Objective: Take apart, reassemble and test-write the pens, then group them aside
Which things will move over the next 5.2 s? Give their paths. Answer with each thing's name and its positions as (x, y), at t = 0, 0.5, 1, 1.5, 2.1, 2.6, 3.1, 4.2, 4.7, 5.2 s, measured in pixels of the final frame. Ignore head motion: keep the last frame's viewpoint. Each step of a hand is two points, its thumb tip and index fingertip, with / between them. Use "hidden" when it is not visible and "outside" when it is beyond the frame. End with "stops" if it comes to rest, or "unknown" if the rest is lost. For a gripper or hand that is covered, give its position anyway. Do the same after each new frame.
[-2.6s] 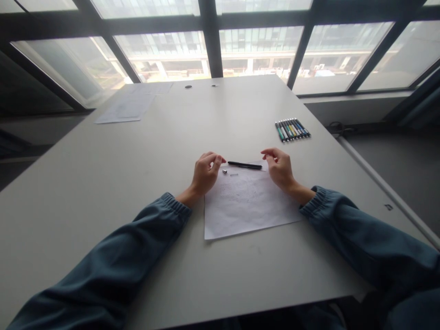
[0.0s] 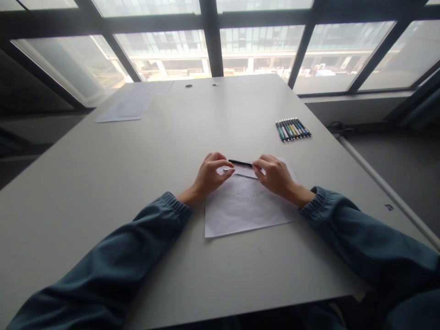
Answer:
thin ink refill: (247, 177) (247, 176) (247, 176) (248, 167) (247, 167) (247, 166) (246, 170) (245, 173) (249, 160) (250, 159)
small metal spring: (234, 174) (234, 173) (233, 173) (230, 164) (235, 167) (235, 167) (237, 169) (237, 172) hidden hidden
left hand: (234, 169)/(234, 168) (235, 175)/(234, 173) (233, 171)/(232, 173) (230, 164)/(230, 165) (235, 168)/(234, 168) (235, 168)/(234, 169) (236, 171)/(236, 170) (238, 175)/(240, 171) (219, 157)/(224, 157) (226, 168)/(227, 167)
right hand: (255, 166)/(253, 171) (250, 174)/(252, 177) (251, 174)/(252, 178) (254, 166)/(254, 171) (254, 166)/(250, 170) (255, 165)/(251, 170) (250, 173)/(246, 174) (248, 174)/(247, 178) (257, 163)/(254, 167) (258, 162)/(256, 167)

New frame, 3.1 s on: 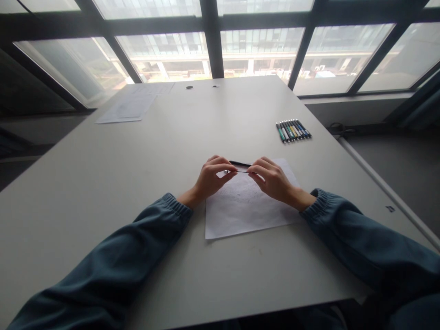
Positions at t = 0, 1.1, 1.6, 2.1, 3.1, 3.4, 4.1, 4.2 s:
thin ink refill: (247, 172) (246, 174) (250, 162) (251, 161) (251, 161) (251, 161) (249, 166) (249, 166)
silver pen tip cone: (226, 171) (226, 171) (226, 171) (226, 172) (231, 171) (230, 164) (233, 165) (235, 166)
left hand: (238, 173)/(237, 172) (239, 177)/(241, 173) (220, 159)/(225, 159) (227, 170)/(228, 169) (234, 172)/(231, 171) (232, 164)/(230, 164) (234, 166)/(234, 164) (236, 166)/(234, 165)
right hand: (251, 175)/(247, 176) (249, 176)/(248, 180) (258, 165)/(255, 169) (259, 164)/(257, 169) (258, 165)/(256, 170) (258, 164)/(257, 169) (256, 167)/(253, 171) (255, 167)/(252, 171)

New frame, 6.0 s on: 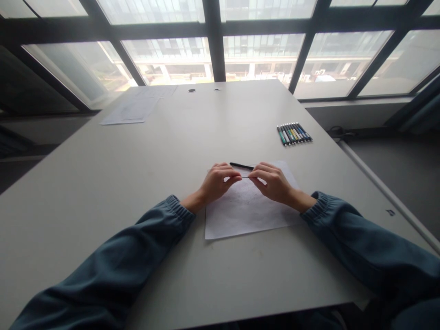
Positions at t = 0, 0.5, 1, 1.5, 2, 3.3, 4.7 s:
black pen barrel: (246, 167) (246, 167) (247, 168) (256, 167) (264, 158) (254, 167) (252, 170)
thin ink refill: (247, 177) (247, 174) (243, 170) (237, 164) (229, 157) (234, 166) hidden
silver pen tip cone: (241, 177) (239, 174) (236, 170) (232, 165) (224, 159) (230, 166) (232, 169)
left hand: (243, 178)/(241, 179) (241, 175)/(239, 176) (238, 171)/(236, 173) (234, 166)/(232, 168) (226, 158)/(224, 163) (232, 167)/(230, 169) (234, 170)/(233, 170)
right hand: (252, 178)/(249, 182) (261, 166)/(254, 168) (257, 171)/(252, 171) (260, 169)/(256, 167) (269, 161)/(264, 159) (258, 168)/(253, 168) (255, 171)/(250, 172)

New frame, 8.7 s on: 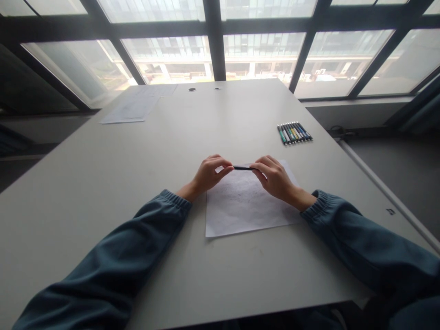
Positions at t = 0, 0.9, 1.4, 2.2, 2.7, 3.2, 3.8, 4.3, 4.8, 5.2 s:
left hand: (235, 168)/(231, 170) (237, 173)/(235, 162) (230, 164)/(224, 177) (236, 173)/(233, 168) (230, 164)/(224, 177) (234, 169)/(228, 174) (236, 172)/(232, 161) (233, 166)/(226, 176) (235, 168)/(231, 168) (232, 165)/(230, 175)

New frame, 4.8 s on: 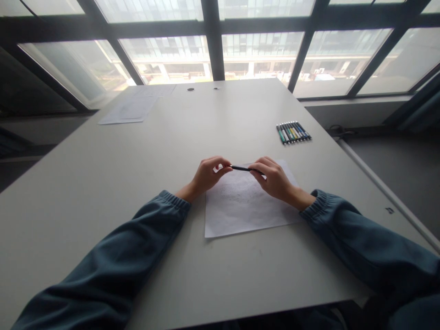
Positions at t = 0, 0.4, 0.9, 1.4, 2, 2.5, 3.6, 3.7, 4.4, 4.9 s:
black pen barrel: (249, 170) (249, 169) (250, 171) (250, 172) (248, 171) (242, 163) (236, 161) stops
left hand: (234, 168)/(230, 168) (231, 165)/(229, 175) (234, 171)/(229, 179) (236, 174)/(230, 180) (237, 177)/(237, 170) (227, 160)/(228, 160) (217, 154)/(216, 167) (216, 153)/(216, 166) (219, 154)/(222, 155) (219, 153)/(221, 151)
right hand: (253, 171)/(248, 172) (252, 171)/(248, 172) (252, 172)/(247, 173) (253, 171)/(249, 174) (252, 171)/(248, 174) (254, 169)/(249, 164) (259, 166)/(249, 162) (258, 166)/(250, 163) (257, 166)/(255, 168) (256, 166)/(255, 170)

